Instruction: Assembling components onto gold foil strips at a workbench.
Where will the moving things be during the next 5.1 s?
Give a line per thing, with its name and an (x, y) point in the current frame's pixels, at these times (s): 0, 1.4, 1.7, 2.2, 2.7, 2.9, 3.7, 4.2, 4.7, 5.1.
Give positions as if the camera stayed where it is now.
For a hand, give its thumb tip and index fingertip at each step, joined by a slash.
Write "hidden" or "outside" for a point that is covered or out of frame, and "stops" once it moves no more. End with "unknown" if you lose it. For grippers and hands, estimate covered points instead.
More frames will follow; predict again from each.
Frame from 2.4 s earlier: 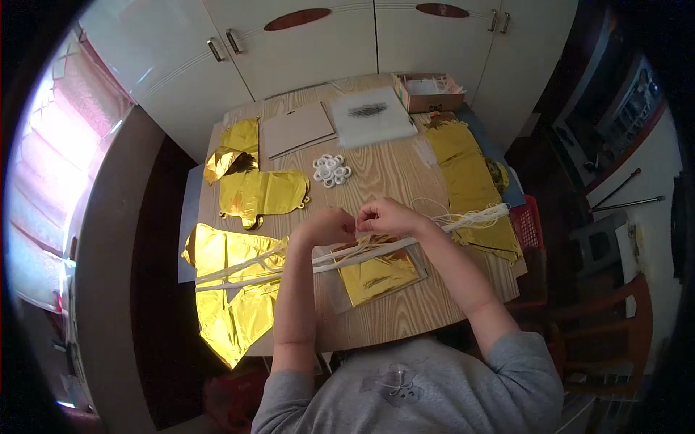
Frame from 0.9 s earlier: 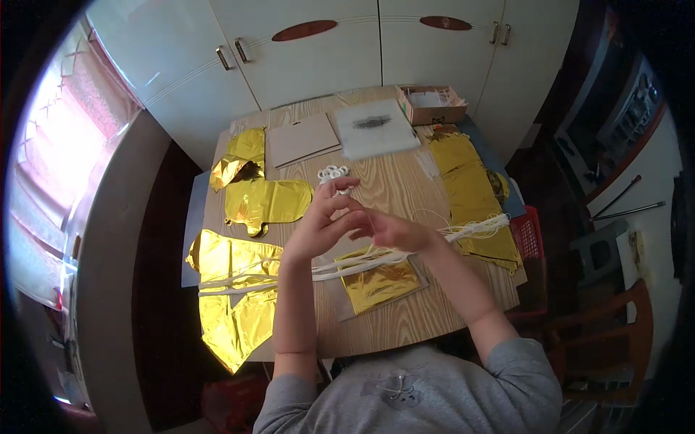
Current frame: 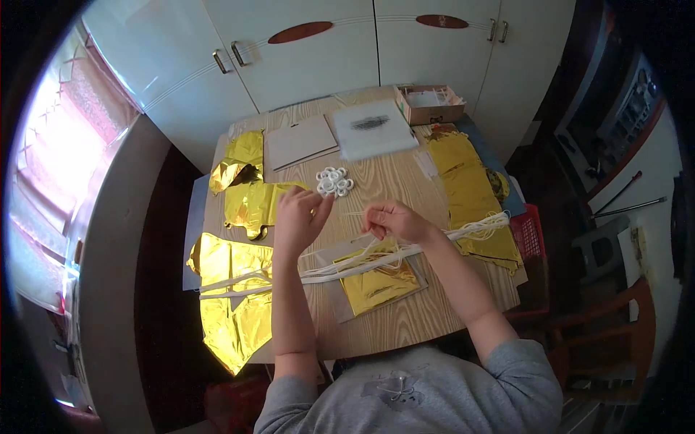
white ribbon strand: (345, 213) (395, 226) (408, 228) (361, 235) (356, 217) (353, 214) (342, 217) (350, 211) (352, 203) (352, 206)
left hand: (330, 198)/(319, 209) (356, 236)/(353, 238) (358, 237)/(354, 238) (365, 236)/(360, 237) (365, 221)/(359, 220) (355, 218)/(349, 221) (335, 212)/(344, 217) (350, 209)/(347, 207) stops
right hand: (367, 214)/(370, 229) (443, 219)/(442, 219) (505, 210)/(504, 209) (431, 228)/(422, 196) (359, 239)/(348, 234) (360, 226)/(352, 229) (364, 219)/(367, 230) (370, 211)/(371, 226) (366, 217)/(367, 228) (366, 219)/(368, 229)

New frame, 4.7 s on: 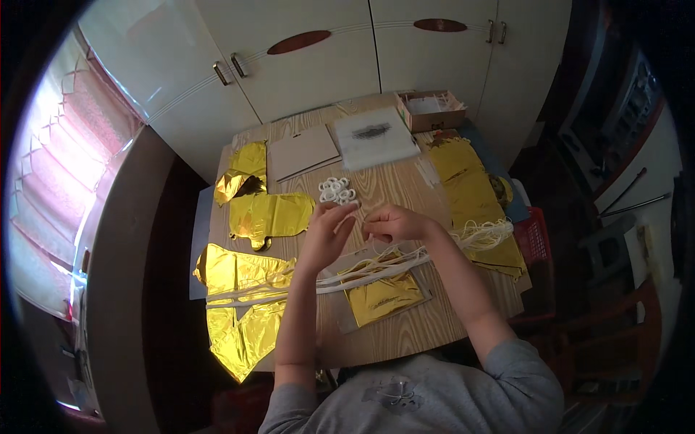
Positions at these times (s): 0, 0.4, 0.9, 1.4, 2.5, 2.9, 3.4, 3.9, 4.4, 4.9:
white ribbon strand: (353, 215) (353, 217) (348, 228) (342, 215) (352, 218) (352, 223) (346, 225) (329, 208) (341, 205) (337, 203)
left hand: (351, 219)/(351, 212) (350, 220)/(351, 215) (344, 229)/(345, 233) (338, 219)/(343, 214) (348, 220)/(349, 221) (346, 224)/(348, 219) (342, 227)/(349, 224) (320, 208)/(326, 210) (337, 212)/(342, 215) (340, 209)/(340, 206)
right hand: (367, 229)/(369, 239) (367, 230)/(369, 240) (368, 227)/(369, 236) (361, 239)/(363, 246) (362, 232)/(364, 241) (364, 227)/(367, 237) (361, 230)/(365, 238) (360, 243)/(365, 248) (360, 208)/(354, 199) (350, 212)/(341, 205)

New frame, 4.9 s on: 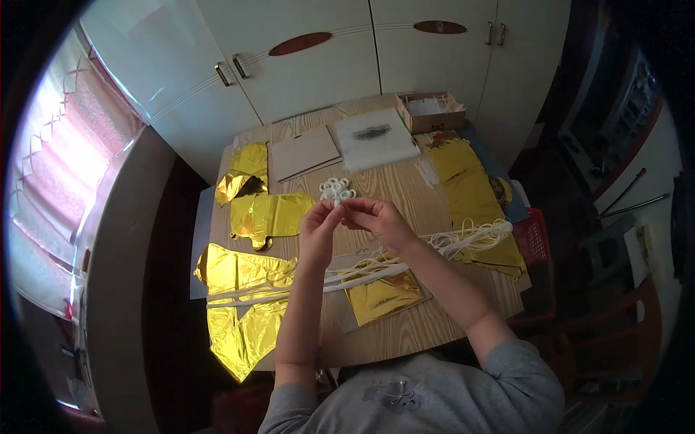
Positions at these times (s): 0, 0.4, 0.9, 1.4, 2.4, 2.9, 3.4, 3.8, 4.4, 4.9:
white ribbon strand: (338, 203) (337, 204) (339, 205) (339, 204) (356, 213) (363, 228) (360, 233) (352, 231) (342, 191) (340, 197)
left hand: (340, 209)/(341, 206) (335, 206)/(340, 208) (331, 207)/(336, 210) (332, 207)/(340, 203) (357, 222)/(353, 216) (368, 235)/(354, 223) (360, 240)/(348, 226) (358, 240)/(343, 226) (288, 204)/(285, 197) (271, 205)/(270, 201)
right hand: (351, 212)/(342, 206) (353, 212)/(348, 209) (356, 212)/(355, 202) (356, 208)/(355, 204) (364, 218)/(361, 206) (369, 229)/(365, 223) (366, 237)/(365, 233) (360, 239)/(357, 230) (345, 194)/(347, 189) (346, 198)/(345, 196)

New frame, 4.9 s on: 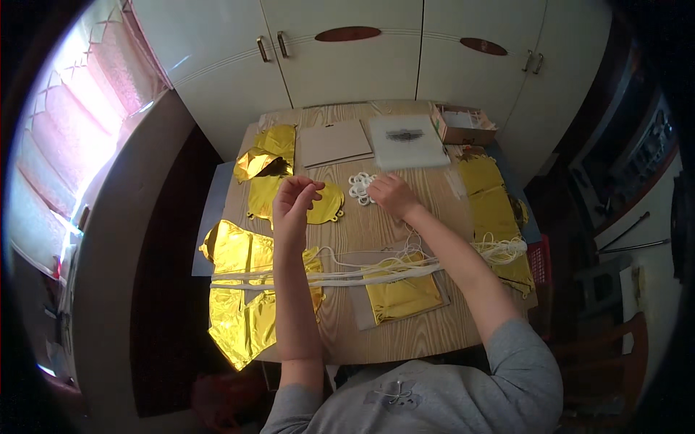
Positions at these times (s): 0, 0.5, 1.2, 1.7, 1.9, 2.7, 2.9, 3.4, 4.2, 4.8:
white ribbon strand: hidden hidden (387, 249) (384, 228) (376, 226) (386, 214) (378, 213) (369, 219) (363, 224) (371, 224)
left hand: (312, 187)/(311, 183) (318, 187)/(318, 184) (379, 247)/(378, 241) (377, 223)/(374, 230) (354, 210)/(355, 221) (387, 218)/(391, 221) (365, 206)/(372, 212) (356, 214)/(357, 214) (359, 215)/(364, 225) (367, 220)/(366, 226)
right hand: (376, 194)/(376, 191) (379, 191)/(378, 187) (395, 251)/(396, 245) (396, 231)/(392, 233) (404, 231)/(399, 236) (391, 224)/(383, 216) (386, 231)/(376, 234) (380, 222)/(375, 229) (379, 226)/(377, 227) (381, 224)/(379, 225)

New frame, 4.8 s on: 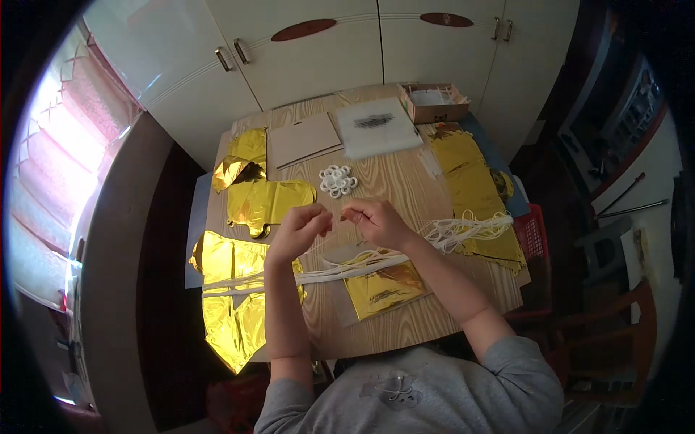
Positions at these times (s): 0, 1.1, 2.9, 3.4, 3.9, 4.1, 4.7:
white ribbon strand: (335, 219) (335, 215) (338, 197) (343, 197) (339, 194) (355, 213) (355, 210)
left hand: (328, 216)/(330, 222) (329, 213)/(340, 211) (335, 208)/(345, 205) (338, 208)/(347, 202) (336, 204)/(345, 198) (346, 218)/(355, 214) (351, 217)/(355, 212)
right hand: (344, 218)/(343, 219) (348, 216)/(347, 220) (348, 215)/(350, 212) (350, 219)/(354, 212) (351, 216)/(352, 211) (361, 203)/(362, 198) (360, 207)/(363, 200)

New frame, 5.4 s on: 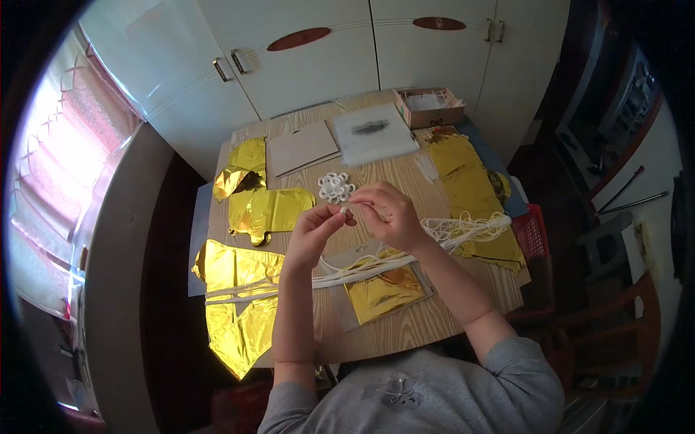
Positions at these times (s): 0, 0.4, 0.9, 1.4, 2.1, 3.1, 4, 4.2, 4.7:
white ribbon strand: (344, 210) (346, 213) (347, 218) (336, 178) (335, 176) hidden hidden hidden hidden
left hand: (342, 216)/(348, 217) (343, 217)/(350, 218) (345, 223)/(351, 221) (260, 198)/(258, 195) (250, 199)/(250, 198) (339, 236)/(338, 230) (318, 292)/(306, 264) stops
right hand: (365, 209)/(357, 200) (357, 216)/(349, 203) (358, 219)/(352, 213) (340, 178)/(339, 176) (339, 178)/(336, 175) (385, 235)/(379, 233) (449, 249)/(446, 233) (459, 241)/(461, 235) (491, 262)/(489, 254)

